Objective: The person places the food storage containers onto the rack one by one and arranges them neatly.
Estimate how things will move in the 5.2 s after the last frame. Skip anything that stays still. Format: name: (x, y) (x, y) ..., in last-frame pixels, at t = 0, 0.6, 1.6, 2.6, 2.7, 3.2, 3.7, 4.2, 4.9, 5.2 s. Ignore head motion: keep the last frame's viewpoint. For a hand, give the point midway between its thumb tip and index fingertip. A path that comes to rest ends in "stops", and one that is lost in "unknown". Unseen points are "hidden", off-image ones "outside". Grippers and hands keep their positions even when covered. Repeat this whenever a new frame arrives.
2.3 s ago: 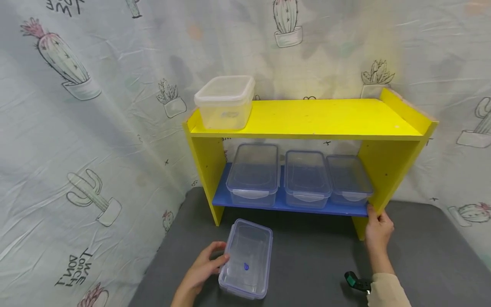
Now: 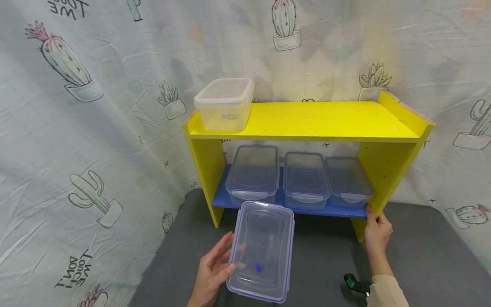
clear food container with blue-rimmed lid and blue vent: (262, 252) (267, 240) (274, 201) (281, 171) (281, 168) (284, 158) (287, 150) (285, 133) (291, 125) (291, 123)
left hand: (229, 252) (232, 242) (237, 211) (244, 182) (243, 179) (247, 169) (246, 156) (248, 135) (253, 113) (250, 106)

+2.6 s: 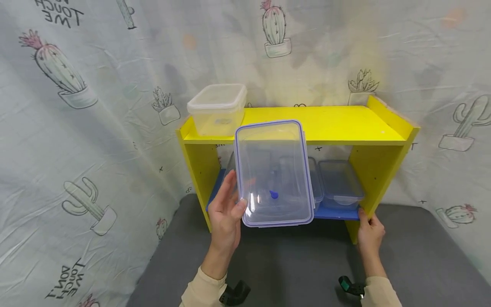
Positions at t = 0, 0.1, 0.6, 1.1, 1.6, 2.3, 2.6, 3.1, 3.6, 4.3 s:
clear food container with blue-rimmed lid and blue vent: (274, 175) (273, 171) (276, 162) (279, 154) (276, 138) (283, 129) (283, 127) (287, 124) (286, 122) (288, 118)
left hand: (237, 186) (236, 183) (240, 173) (239, 160) (240, 140) (245, 118) (242, 112) (251, 103) (244, 104) (271, 126)

